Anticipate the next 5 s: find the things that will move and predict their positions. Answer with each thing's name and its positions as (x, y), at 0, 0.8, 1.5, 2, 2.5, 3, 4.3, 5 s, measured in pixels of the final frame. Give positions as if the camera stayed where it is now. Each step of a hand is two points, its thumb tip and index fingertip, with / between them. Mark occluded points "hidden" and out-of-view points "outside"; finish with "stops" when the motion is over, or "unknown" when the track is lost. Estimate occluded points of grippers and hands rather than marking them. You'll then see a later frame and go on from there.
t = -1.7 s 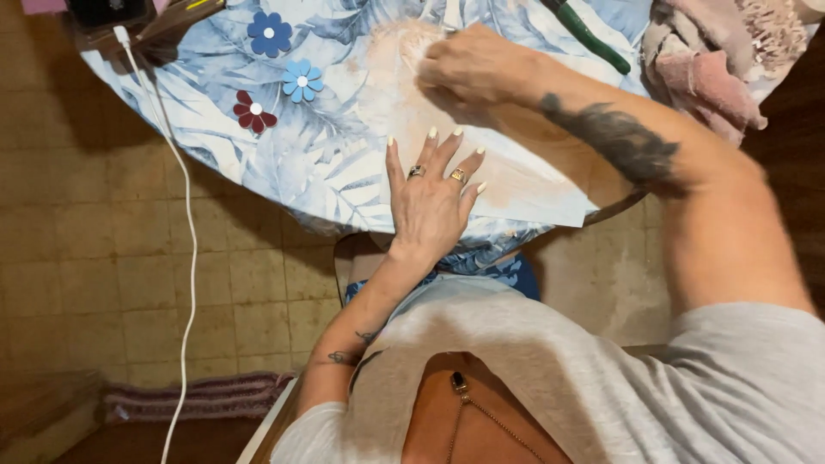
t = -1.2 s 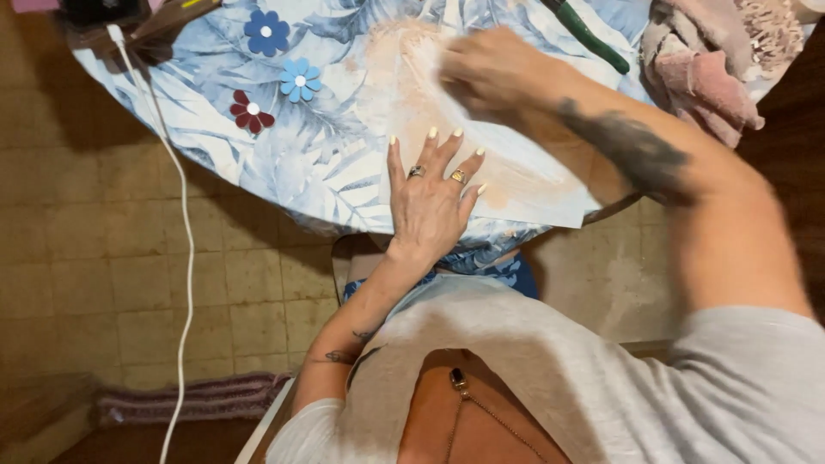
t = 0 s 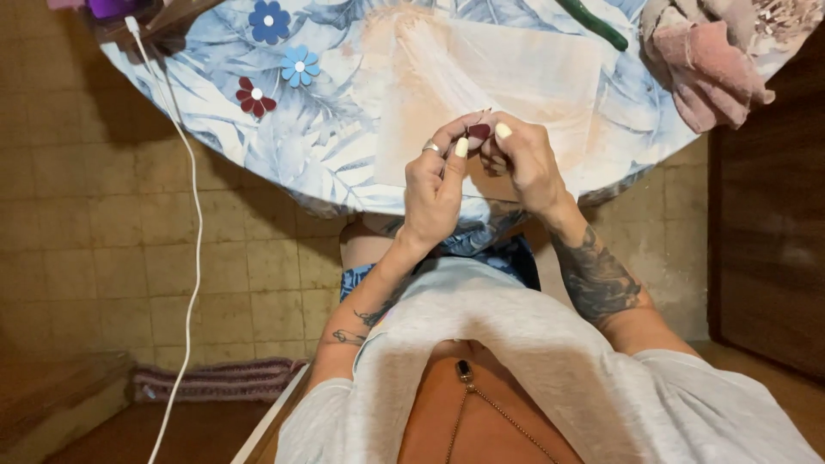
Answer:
dark red petal-shaped tile: (478, 131) (349, 93) (260, 66) (259, 71) (258, 77) (254, 76) (266, 75) (266, 75)
dark red petal-shaped tile: hidden outside outside outside outside outside hidden (498, 73)
left hand: (457, 140)/(476, 111) (318, 156)/(317, 125) (309, 146)/(306, 112) (304, 140)/(315, 110) (301, 138)/(314, 111) (298, 137)/(314, 111) outside (494, 63)/(486, 44)
right hand: (498, 128)/(477, 148) (305, 63)/(312, 65) (251, 59)/(238, 50) (254, 68)/(242, 60) (254, 74)/(241, 63) (250, 69)/(237, 60) (605, 83)/(597, 81) (501, 46)/(504, 66)

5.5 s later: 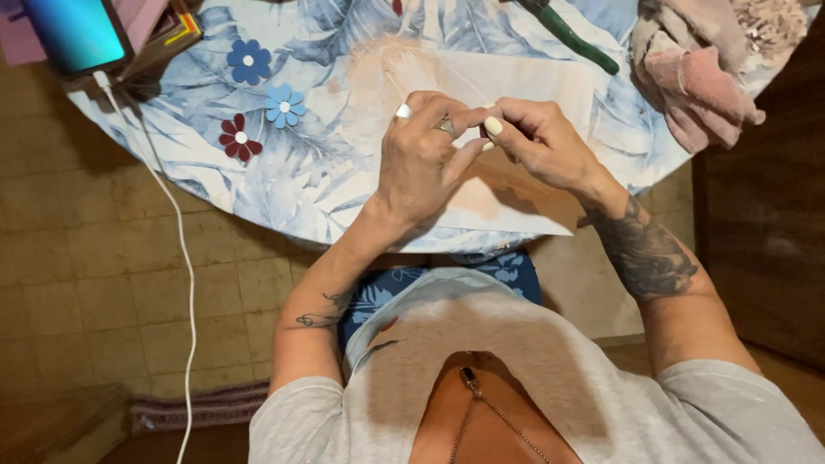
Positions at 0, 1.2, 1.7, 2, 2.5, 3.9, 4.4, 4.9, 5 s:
left hand: (484, 141)/(483, 119) (471, 210)/(479, 178) (474, 210)/(479, 178) (476, 209)/(480, 178) (477, 212)/(480, 180) (477, 203)/(482, 179) (472, 213)/(483, 187) stops
right hand: (486, 120)/(488, 144) (541, 182)/(546, 185) (493, 145)/(505, 148) (480, 137)/(493, 136) (555, 186)/(561, 184) (533, 183)/(548, 188) (417, 73)/(425, 82) (490, 143)/(505, 155) (446, 98)/(458, 112)

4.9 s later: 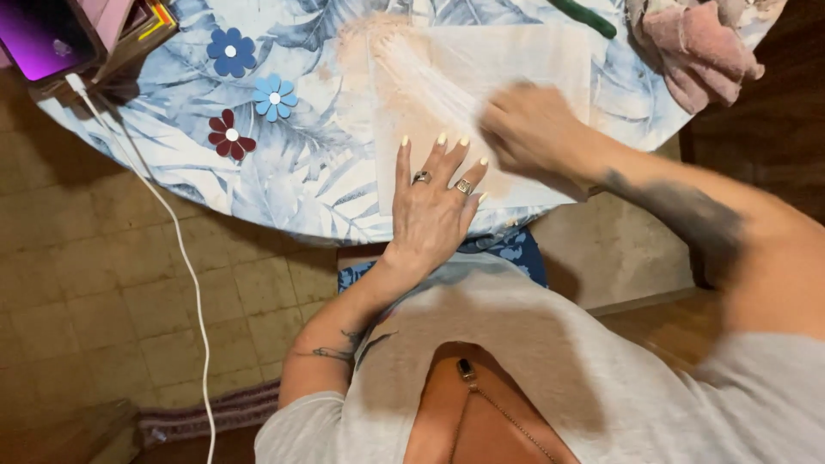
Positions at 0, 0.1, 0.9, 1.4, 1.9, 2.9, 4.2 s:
left hand: (478, 195)/(484, 165) (478, 195)/(484, 164) (499, 171)/(496, 133) (490, 159)/(475, 184) (475, 198)/(470, 163) (474, 197)/(471, 162) (668, 186)/(699, 152)
right hand: (488, 122)/(505, 134) (439, 78)/(453, 92) (519, 145)/(528, 161) (498, 141)/(503, 159) (397, 107)/(421, 100) (538, 109)/(568, 107) (413, 69)/(423, 87)

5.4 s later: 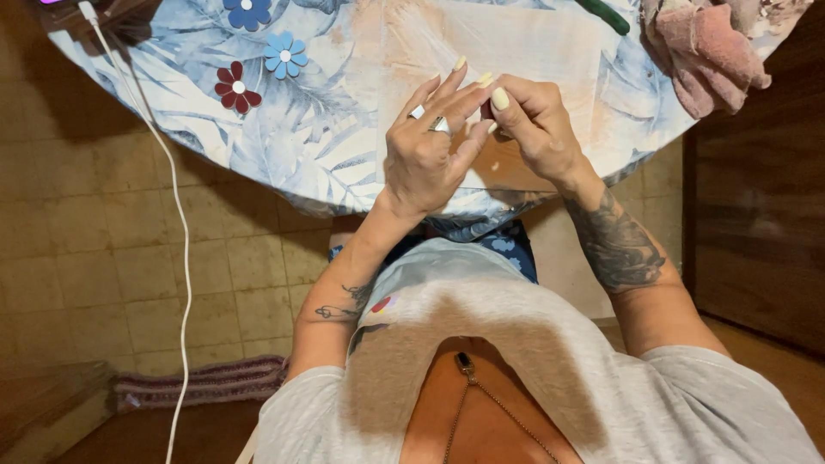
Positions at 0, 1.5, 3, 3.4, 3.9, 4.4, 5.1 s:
left hand: (492, 119)/(487, 93) (458, 166)/(458, 130) (457, 157)/(454, 121) (454, 160)/(452, 119) (455, 159)/(452, 120) (467, 143)/(460, 104) (497, 132)/(494, 104)
right hand: (496, 95)/(485, 125) (408, 26)/(436, 37) (520, 130)/(528, 126) (449, 63)/(473, 73) (424, 41)/(433, 46) (552, 93)/(557, 96) (515, 111)/(524, 128)

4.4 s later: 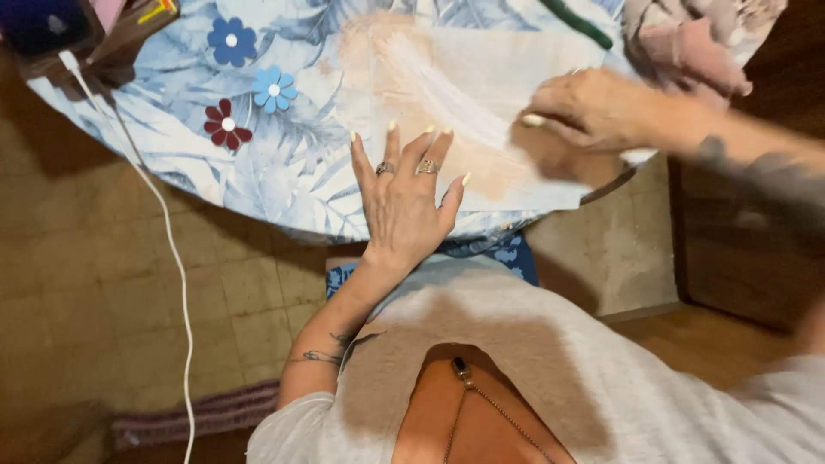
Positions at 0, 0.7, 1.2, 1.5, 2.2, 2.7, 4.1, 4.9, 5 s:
left hand: (460, 177)/(450, 139) (489, 164)/(485, 138) (459, 197)/(451, 157) (458, 198)/(449, 159) (457, 200)/(451, 159) (459, 198)/(453, 157) (493, 173)/(488, 128) (471, 187)/(465, 155) (462, 191)/(458, 160)
right hand: (540, 121)/(545, 123) (506, 142)/(515, 157) (417, 66)/(430, 74) (534, 161)/(547, 158) (534, 141)/(538, 141) (454, 120)/(468, 124) (521, 137)/(518, 154) (556, 147)/(570, 152) (541, 148)/(554, 151)

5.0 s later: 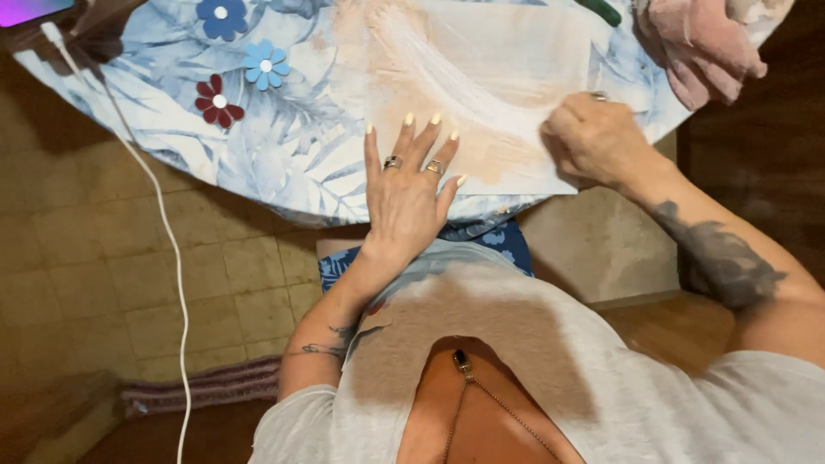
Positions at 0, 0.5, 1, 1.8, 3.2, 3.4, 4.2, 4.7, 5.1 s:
dark red petal-shaped tile: hidden hidden hidden (490, 124) hidden hidden (472, 137) (467, 140) (339, 99)
left hand: (459, 174)/(455, 140) (454, 182)/(450, 142) (455, 179)/(454, 139) (478, 148)/(490, 102) (454, 162)/(456, 132) (487, 165)/(475, 116) (472, 150)/(474, 119) (463, 154)/(467, 124) (353, 181)/(344, 151)
right hand: (542, 130)/(555, 133) (485, 113)/(493, 113) unknown

